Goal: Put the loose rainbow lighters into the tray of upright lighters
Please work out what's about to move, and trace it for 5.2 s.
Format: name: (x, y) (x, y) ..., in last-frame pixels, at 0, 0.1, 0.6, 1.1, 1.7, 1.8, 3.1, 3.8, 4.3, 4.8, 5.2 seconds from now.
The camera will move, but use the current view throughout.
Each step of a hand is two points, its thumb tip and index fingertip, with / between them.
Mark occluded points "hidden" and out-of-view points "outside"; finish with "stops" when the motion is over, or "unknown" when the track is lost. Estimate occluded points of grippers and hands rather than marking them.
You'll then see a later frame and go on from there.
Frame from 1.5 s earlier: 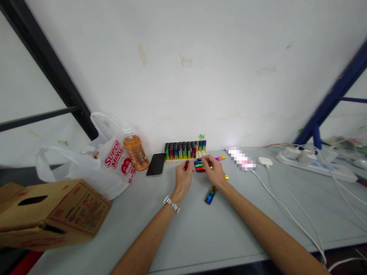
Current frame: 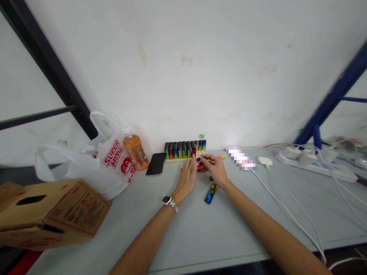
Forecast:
red and yellow rainbow lighter: (198, 161) (203, 158) (206, 155) (198, 148) (199, 148) (199, 147) (198, 145) (198, 145) (198, 145) (198, 145) hidden
red and yellow rainbow lighter: (202, 169) (202, 169) (202, 169) (194, 174) (193, 173) (192, 170) (187, 169) (191, 168) (207, 156) (205, 150) (202, 147)
green and yellow rainbow lighter: (200, 166) (200, 166) (200, 166) (200, 166) (200, 166) (200, 166) (200, 166) (200, 166) (200, 166) (196, 172) (192, 172)
left hand: (195, 163)/(198, 158) (197, 167)/(199, 159) (199, 177)/(199, 172) (191, 177)/(194, 175) (192, 175)/(193, 175) (195, 171)/(194, 171) (181, 155)/(192, 172) (184, 155)/(195, 167) (198, 177)/(204, 165) (190, 178)/(199, 170) (193, 176)/(193, 176)
right hand: (201, 158)/(201, 156) (205, 156)/(207, 153) (209, 151)/(212, 151) (198, 144)/(198, 144) (197, 145)/(196, 144) (197, 146)/(196, 144) (201, 158)/(199, 166) (191, 165)/(193, 163) (211, 149)/(216, 147) (205, 146)/(206, 146) (201, 144)/(201, 144)

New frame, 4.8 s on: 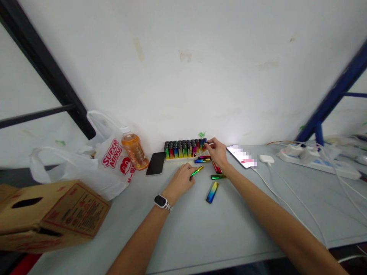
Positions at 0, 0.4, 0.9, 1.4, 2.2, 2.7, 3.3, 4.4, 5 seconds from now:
green and yellow rainbow lighter: (197, 171) (194, 172) (190, 167) (191, 169) (188, 167) (189, 165) (202, 156) (205, 146) (205, 144)
blue and yellow rainbow lighter: (201, 161) (201, 161) (201, 161) (201, 161) (201, 161) (201, 161) (201, 161) (196, 169) (193, 165)
left hand: (191, 177)/(200, 169) (193, 175)/(193, 175) (195, 161)/(192, 163) (191, 157)/(197, 164) (185, 154)/(194, 172) (186, 155)/(192, 170) (194, 156)/(200, 158) (194, 173)/(197, 171) (195, 158)/(194, 160)
right hand: (205, 144)/(206, 145) (202, 142)/(201, 142) (202, 143)/(200, 141) (203, 152)/(201, 152) (204, 156)/(205, 165) (201, 157)/(200, 165) (205, 153)/(205, 152) (206, 143)/(205, 142) (203, 151)/(202, 150)

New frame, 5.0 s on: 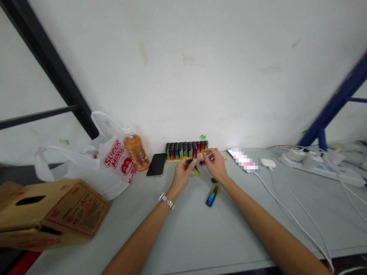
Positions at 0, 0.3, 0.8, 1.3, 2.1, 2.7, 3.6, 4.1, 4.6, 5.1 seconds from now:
blue and yellow rainbow lighter: (193, 167) (188, 163) (192, 165) (193, 166) (206, 158) (205, 152) (200, 149) stops
purple and yellow rainbow lighter: (202, 161) (202, 161) (202, 161) (202, 161) (202, 161) (202, 161) (198, 168) (200, 169) (211, 164) (209, 164)
left hand: (196, 160)/(194, 162) (189, 156)/(192, 160) (188, 155)/(195, 170) (191, 157)/(195, 171) (197, 164)/(199, 158) (201, 173)/(205, 166) (195, 167)/(195, 167) (200, 163)/(193, 154) (197, 167)/(194, 173) (204, 180)/(196, 185)
right hand: (204, 153)/(202, 152) (203, 158)/(201, 161) (201, 161)/(200, 166) (200, 161)/(198, 167) (207, 153)/(209, 154) (205, 150)/(204, 147) (198, 151)/(199, 140) (199, 155)/(198, 173) (210, 152)/(209, 168) (208, 155)/(208, 168)

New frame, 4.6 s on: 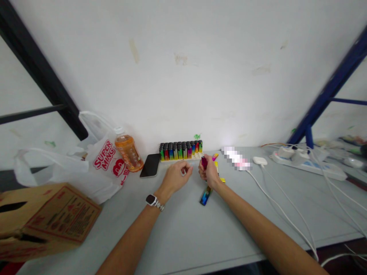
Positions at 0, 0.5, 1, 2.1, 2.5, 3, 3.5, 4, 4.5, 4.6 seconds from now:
purple and yellow rainbow lighter: (204, 163) (203, 164) (201, 158) (198, 148) stops
blue and yellow rainbow lighter: (206, 195) (206, 195) (206, 192) (188, 165) (186, 164) (191, 167) (200, 164) (202, 163) stops
left hand: (192, 168)/(189, 173) (199, 180)/(191, 185) (208, 196)/(198, 193) (189, 166)/(187, 167) (189, 162)/(187, 164) (195, 164)/(193, 164) (187, 161)/(190, 168) (192, 165)/(193, 175) (192, 167)/(193, 175) (194, 169)/(193, 176)
right hand: (204, 152)/(203, 168) (203, 155)/(202, 168) (199, 153)/(199, 155) (198, 146)/(197, 145) (198, 145)/(196, 144) (191, 153)/(187, 171) (201, 156)/(200, 169) (204, 151)/(201, 168) (201, 151)/(194, 160) (200, 152)/(196, 156)

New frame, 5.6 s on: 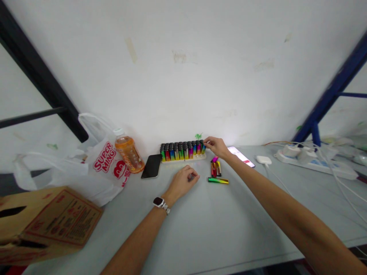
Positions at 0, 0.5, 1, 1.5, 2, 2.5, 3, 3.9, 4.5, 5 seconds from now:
green and yellow rainbow lighter: (218, 180) (219, 181) (201, 171) (200, 165) (205, 165) (202, 165) (196, 150) (199, 149) (195, 149) (195, 149)
purple and yellow rainbow lighter: (215, 159) (215, 159) (215, 159) (215, 159) (215, 159) (215, 159) hidden hidden (198, 166) (198, 164)
red and yellow rainbow lighter: (214, 170) (214, 170) (214, 170) (214, 170) (214, 170) (214, 170) (214, 170) (214, 170) (200, 173) (200, 177)
left hand: (198, 177)/(197, 180) (211, 183)/(213, 177) (198, 173)/(196, 171) (189, 166)/(189, 165) (195, 174)/(194, 177) (195, 174)/(195, 177) (194, 175)/(194, 178) (194, 175)/(194, 178) (193, 176)/(194, 174) (190, 176)/(187, 178)
right hand: (204, 145)/(203, 144) (205, 148)/(203, 142) (196, 164)/(197, 171) (201, 155)/(201, 169) (204, 154)/(204, 169) (203, 154)/(196, 158) (196, 149)/(194, 144) (201, 153)/(202, 141) (197, 170)/(198, 161) (199, 168)/(197, 164)

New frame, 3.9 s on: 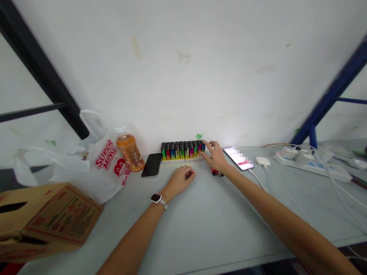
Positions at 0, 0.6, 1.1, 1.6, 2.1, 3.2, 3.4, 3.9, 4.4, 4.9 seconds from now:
purple and yellow rainbow lighter: hidden (198, 165) (198, 163) (207, 159) (210, 160) (199, 150) stops
black and gold lighter: (220, 172) (220, 172) (220, 172) (220, 172) (220, 172) (220, 172) (220, 172) (220, 172) (207, 168) (206, 161)
red and yellow rainbow lighter: (214, 171) (200, 172) (200, 176) stops
right hand: (202, 152)/(203, 141) (197, 169)/(199, 160) (199, 167)/(197, 163) (201, 154)/(204, 165) (205, 155)/(207, 167) (198, 148)/(196, 145) (197, 149)/(196, 147) (199, 154)/(196, 147) (206, 170)/(210, 171) (204, 160)/(206, 160)

